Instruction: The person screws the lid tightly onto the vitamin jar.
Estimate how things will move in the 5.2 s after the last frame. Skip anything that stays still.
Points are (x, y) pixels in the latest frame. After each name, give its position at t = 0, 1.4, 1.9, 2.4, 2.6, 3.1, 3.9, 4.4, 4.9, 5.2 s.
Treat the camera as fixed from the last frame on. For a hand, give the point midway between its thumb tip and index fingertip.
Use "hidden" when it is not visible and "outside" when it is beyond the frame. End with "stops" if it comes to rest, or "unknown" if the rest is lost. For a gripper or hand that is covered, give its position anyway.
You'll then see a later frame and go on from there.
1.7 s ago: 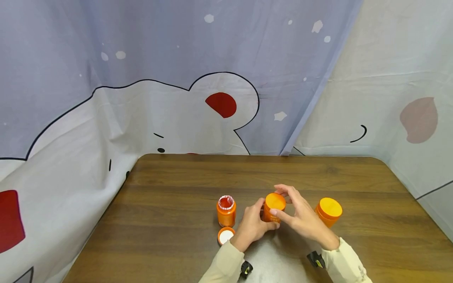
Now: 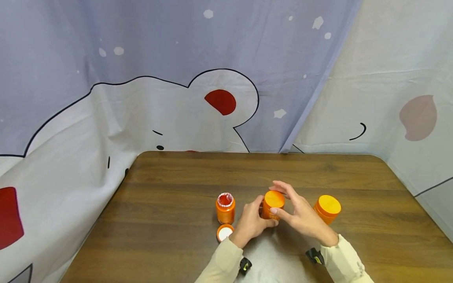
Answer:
gray-topped jar lid: (226, 233) (226, 233) (226, 233) (226, 233) (226, 233) (226, 233) (224, 234) (225, 245) (226, 231) (226, 212)
left hand: (273, 210) (273, 211) (273, 210) (266, 214) (256, 209) (220, 184) (230, 205) stops
right hand: (271, 196) (272, 201) (270, 197) (267, 194) (265, 195) (233, 234) (220, 246) (227, 253) (219, 230) (220, 213)

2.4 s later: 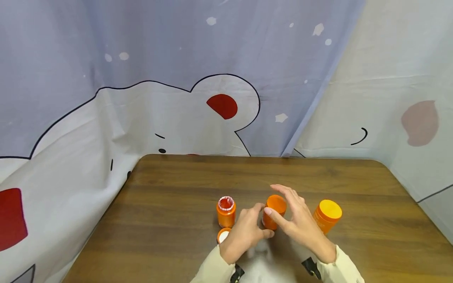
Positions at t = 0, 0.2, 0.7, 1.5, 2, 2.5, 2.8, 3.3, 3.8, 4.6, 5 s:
gray-topped jar lid: (224, 237) (224, 237) (224, 237) (224, 237) (226, 249) (227, 234) (227, 215) (225, 201) stops
left hand: (267, 217) (257, 212) (221, 187) (230, 208) stops
right hand: (267, 198) (265, 199) (233, 238) (221, 250) (227, 256) (219, 233) (221, 216) (222, 200) stops

